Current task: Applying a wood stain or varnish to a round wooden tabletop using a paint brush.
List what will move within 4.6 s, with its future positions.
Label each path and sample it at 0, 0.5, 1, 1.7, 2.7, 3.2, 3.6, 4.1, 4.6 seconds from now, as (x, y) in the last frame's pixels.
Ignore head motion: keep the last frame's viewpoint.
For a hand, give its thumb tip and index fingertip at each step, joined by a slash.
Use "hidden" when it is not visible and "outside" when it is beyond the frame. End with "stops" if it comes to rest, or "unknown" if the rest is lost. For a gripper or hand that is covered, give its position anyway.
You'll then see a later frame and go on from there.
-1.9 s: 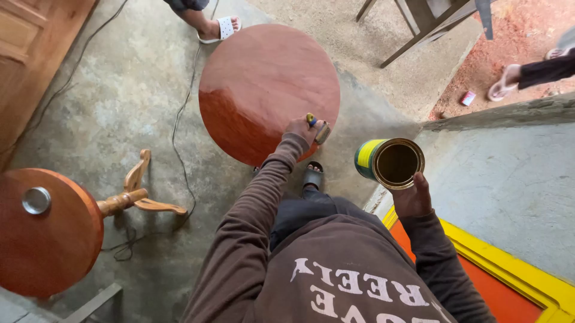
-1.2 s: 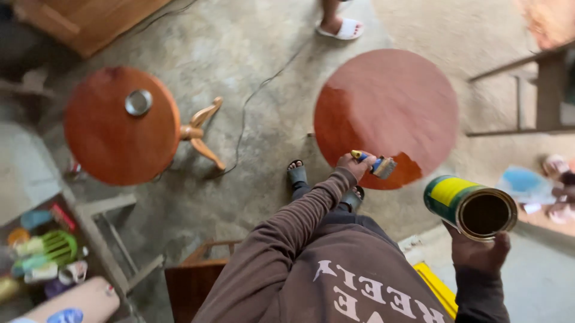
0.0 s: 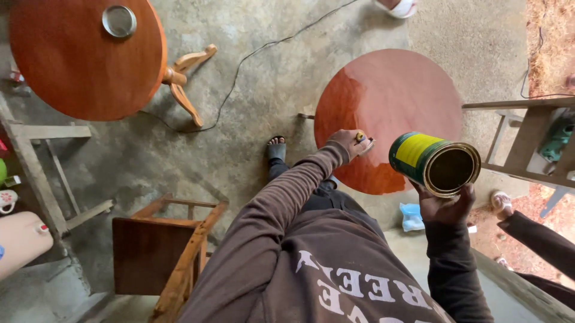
paint brush with blue and yellow handle: (365, 139) (372, 126) (399, 172) (389, 168) (388, 142) (411, 181) (399, 132) (426, 190) (414, 159)
open green and yellow varnish can: (434, 163) (465, 184) (483, 198) (494, 209) (494, 231) (523, 228) (547, 231) (553, 222) (554, 227)
left hand: (368, 143)/(361, 143) (375, 127)/(372, 124) (401, 171)/(398, 170) (395, 172)/(390, 172) (391, 147)/(394, 135) (414, 183)/(411, 180) (401, 133)/(403, 123) (431, 193)/(425, 187) (419, 159)/(413, 153)
right hand: (470, 185)/(453, 153) (505, 207)/(481, 174) (523, 222)/(496, 189) (533, 235)/(507, 200) (529, 261)/(509, 226) (565, 257)/(536, 219) outside/(557, 221) outside/(566, 212) outside/(568, 218)

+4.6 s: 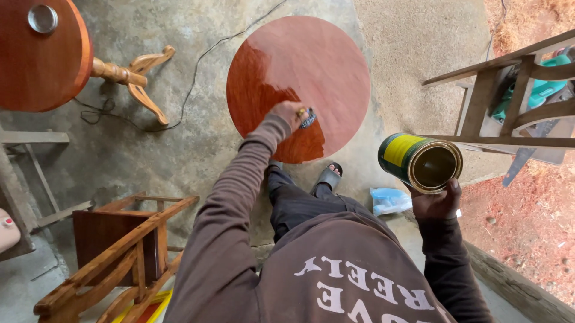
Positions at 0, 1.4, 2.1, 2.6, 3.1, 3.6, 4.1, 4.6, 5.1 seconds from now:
paint brush with blue and yellow handle: (305, 116) (319, 133) (316, 135) (321, 170) (298, 136) (323, 186) (289, 165) (318, 165) (274, 156)
open green and yellow varnish can: (420, 162) (423, 174) (416, 172) (418, 170) (417, 169) (416, 167) (411, 165) stops
left hand: (308, 115)/(305, 110) (323, 134)/(319, 130) (318, 137)/(315, 133) (323, 174)/(325, 164) (300, 140)/(298, 133) (322, 191)/(324, 180) (291, 167)/(287, 164) (329, 175)/(322, 168) (274, 154)/(271, 153)
right hand: (455, 180)/(437, 153) (458, 191)/(438, 162) (451, 189)/(431, 161) (453, 186)/(432, 159) (453, 187)/(432, 159) (452, 184)/(430, 154) (448, 179)/(426, 152) (449, 180)/(427, 153) (446, 176)/(425, 150)

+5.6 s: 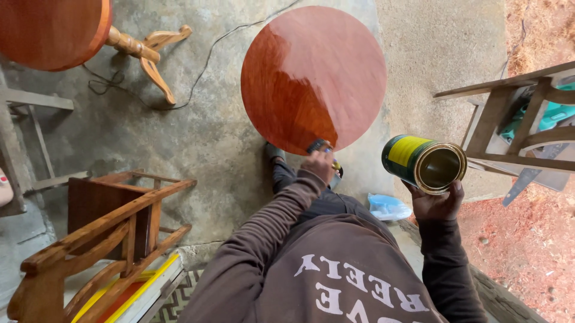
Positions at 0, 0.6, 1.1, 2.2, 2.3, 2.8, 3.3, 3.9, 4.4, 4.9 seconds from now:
paint brush with blue and yellow handle: (326, 153) (326, 114) (356, 164) (342, 151) (337, 136) (330, 111) (342, 127) (347, 134) (342, 136) (327, 97)
open green and yellow varnish can: (424, 163) (439, 165) (447, 166) (428, 147) (426, 146) (432, 153) (453, 123) (461, 110) (437, 121) (439, 143)
left hand: (330, 160)/(327, 156) (329, 117)/(326, 113) (357, 165)/(357, 160) (340, 155)/(346, 147) (337, 137)/(337, 132) (333, 119)/(335, 109) (344, 129)/(341, 125) (355, 146)/(355, 137) (346, 137)/(343, 132) (328, 97)/(327, 91)
right hand: (459, 181)/(440, 153) (477, 183)/(456, 155) (487, 183)/(462, 156) (465, 165)/(446, 138) (462, 163)/(444, 138) (466, 173)/(448, 146) (499, 135)/(471, 110) (509, 115)/(472, 96) (481, 134)/(452, 107) (477, 158)/(457, 133)

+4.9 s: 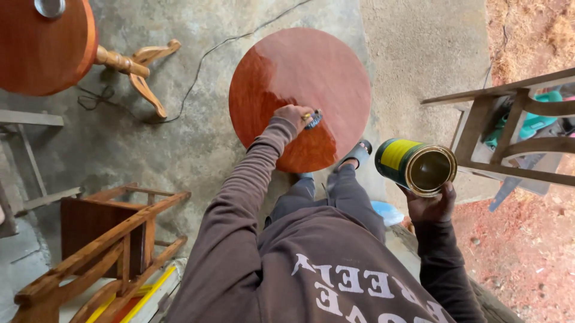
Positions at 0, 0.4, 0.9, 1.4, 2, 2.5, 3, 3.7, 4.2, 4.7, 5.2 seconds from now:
paint brush with blue and yellow handle: (312, 118) (270, 90) (260, 90) (295, 111) (275, 71) (300, 113) (285, 74) (314, 114) (309, 98) (316, 106) (309, 91)
open green and yellow varnish can: (416, 167) (414, 158) (397, 148) (393, 150) (393, 147) (389, 143) (393, 144) (394, 147) (403, 155) (405, 155) (411, 162)
left hand: (312, 118)/(311, 112) (271, 95)/(270, 86) (262, 94)/(259, 85) (296, 113)/(295, 109) (275, 74)/(275, 69) (302, 114)/(300, 110) (283, 72)/(284, 70) (313, 114)/(315, 109) (314, 104)/(313, 97) (318, 103)/(317, 101) (313, 93)/(311, 88)
right hand: (450, 183)/(433, 156) (450, 173)/(429, 147) (434, 161)/(414, 136) (427, 163)/(410, 139) (425, 160)/(409, 137) (422, 155)/(405, 134) (427, 157)/(409, 134) (428, 160)/(412, 138) (439, 169)/(419, 146) (440, 169)/(422, 146) (446, 175)/(426, 153)

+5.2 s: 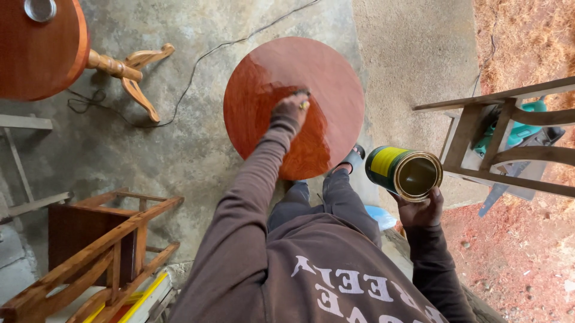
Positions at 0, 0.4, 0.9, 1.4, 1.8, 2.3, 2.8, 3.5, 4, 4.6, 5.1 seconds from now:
paint brush with blue and yellow handle: (304, 100) (325, 140) (312, 103) (343, 161) (328, 130) (351, 161) (335, 129) (344, 155) (328, 131) (343, 167) (331, 146)
open green and yellow varnish can: (403, 173) (398, 168) (404, 171) (422, 150) (443, 145) (440, 135) (443, 147) (423, 141) (419, 138) (425, 142) (425, 145)
left hand: (308, 102)/(305, 97) (328, 144)/(327, 139) (312, 103)/(315, 94) (346, 160)/(344, 154) (327, 129)/(327, 126) (355, 173)/(355, 157) (338, 126)/(333, 124) (349, 157)/(345, 152) (333, 132)/(329, 129) (348, 171)/(348, 160) (334, 151)/(331, 144)
right hand: (438, 187)/(418, 164) (432, 182)/(413, 158) (438, 184)/(418, 161) (463, 158)/(433, 135) (486, 149)/(451, 130) (482, 135)/(444, 122) (485, 150)/(452, 132) (461, 139)/(428, 127) (458, 135)/(423, 125) (462, 140)/(429, 127) (463, 143)/(430, 130)

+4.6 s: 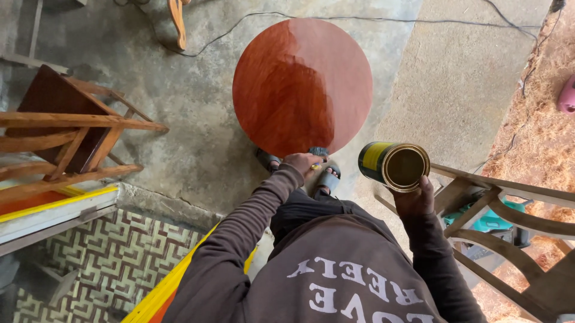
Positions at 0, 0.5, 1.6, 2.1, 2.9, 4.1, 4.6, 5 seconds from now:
paint brush with blue and yellow handle: (316, 159) (316, 135) (311, 147) (315, 169) (313, 169) (302, 161) (306, 159) (327, 149)
left hand: (318, 164)/(324, 155) (316, 140)/(316, 133) (313, 151)/(313, 144) (318, 172)/(318, 165) (317, 174)/(318, 166) (300, 166)/(299, 158) (308, 162)/(305, 158) (328, 151)/(328, 147)

